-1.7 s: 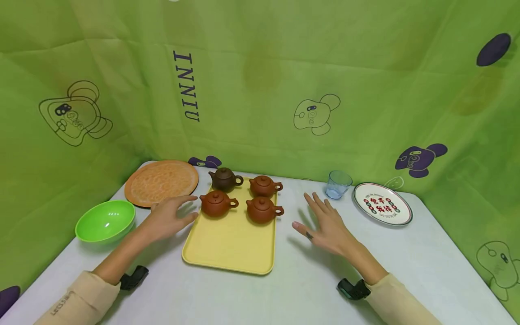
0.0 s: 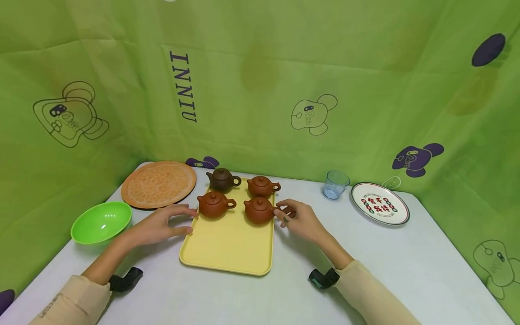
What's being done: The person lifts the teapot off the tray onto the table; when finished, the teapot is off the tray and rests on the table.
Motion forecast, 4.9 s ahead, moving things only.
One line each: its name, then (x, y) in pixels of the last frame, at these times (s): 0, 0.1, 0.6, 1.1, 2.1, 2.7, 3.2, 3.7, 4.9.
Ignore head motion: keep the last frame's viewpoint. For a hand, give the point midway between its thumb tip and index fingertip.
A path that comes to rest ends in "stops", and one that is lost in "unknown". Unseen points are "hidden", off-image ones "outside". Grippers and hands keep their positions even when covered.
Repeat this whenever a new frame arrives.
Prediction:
reddish-brown clay teapot: (258, 211) (258, 211) (259, 211) (259, 211) (258, 211) (268, 207) (284, 205) (291, 203) (299, 201)
right hand: (274, 211) (274, 211) (273, 212) (273, 211) (274, 210) (285, 207) (300, 203) (308, 202) (315, 199)

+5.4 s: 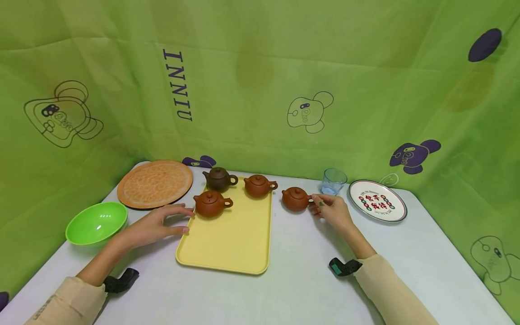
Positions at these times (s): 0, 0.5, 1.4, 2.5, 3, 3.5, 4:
right hand: (312, 198) (316, 194) (292, 195) (252, 199) (243, 197) (236, 198) (232, 200)

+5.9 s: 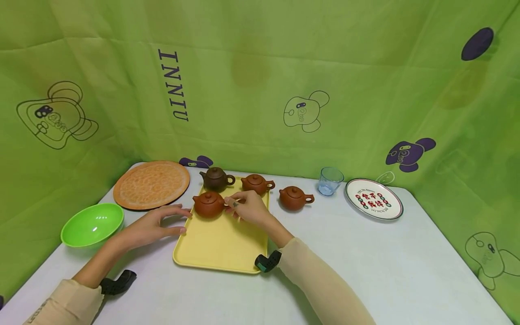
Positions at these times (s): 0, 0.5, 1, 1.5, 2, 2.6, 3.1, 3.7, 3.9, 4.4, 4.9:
reddish-brown clay teapot: (209, 205) (212, 207) (220, 205) (233, 204) (251, 205) (270, 205) (285, 209) (302, 215) (308, 215) (323, 212) (329, 209)
right hand: (223, 201) (227, 202) (236, 201) (249, 201) (266, 203) (287, 204) (303, 208) (322, 213) (328, 213) (343, 210) (350, 208)

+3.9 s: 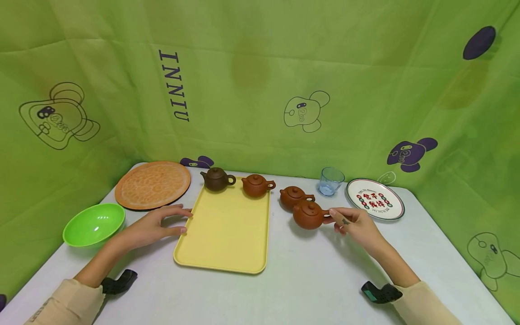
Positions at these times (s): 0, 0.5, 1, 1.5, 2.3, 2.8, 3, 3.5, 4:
reddish-brown clay teapot: (309, 215) (323, 212) (330, 209) stops
right hand: (329, 213) (344, 210) (351, 208) (351, 206) stops

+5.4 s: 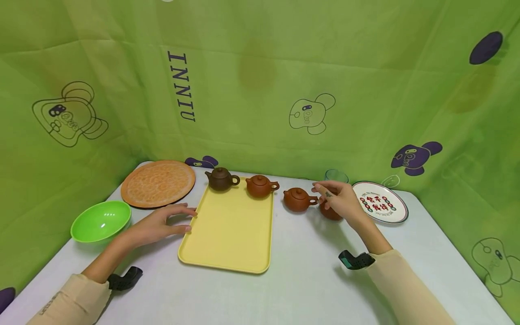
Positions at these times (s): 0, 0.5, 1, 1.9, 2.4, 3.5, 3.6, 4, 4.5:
right hand: (314, 187) (295, 181) (283, 178) (272, 180) (272, 183) stops

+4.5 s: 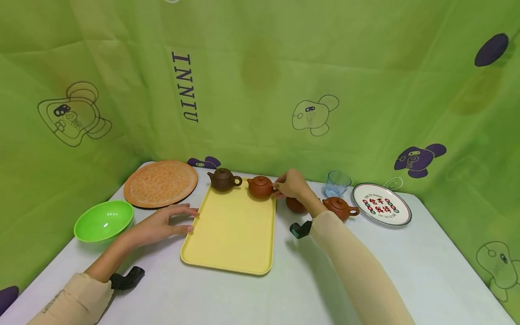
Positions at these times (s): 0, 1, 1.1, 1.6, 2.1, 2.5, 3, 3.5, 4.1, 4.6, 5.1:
reddish-brown clay teapot: (260, 188) (263, 189) (263, 191) (269, 200) (279, 207) (288, 215) (297, 222) (299, 224) stops
right hand: (272, 187) (276, 190) (276, 192) (284, 199) (295, 208) (305, 216) (313, 223) stops

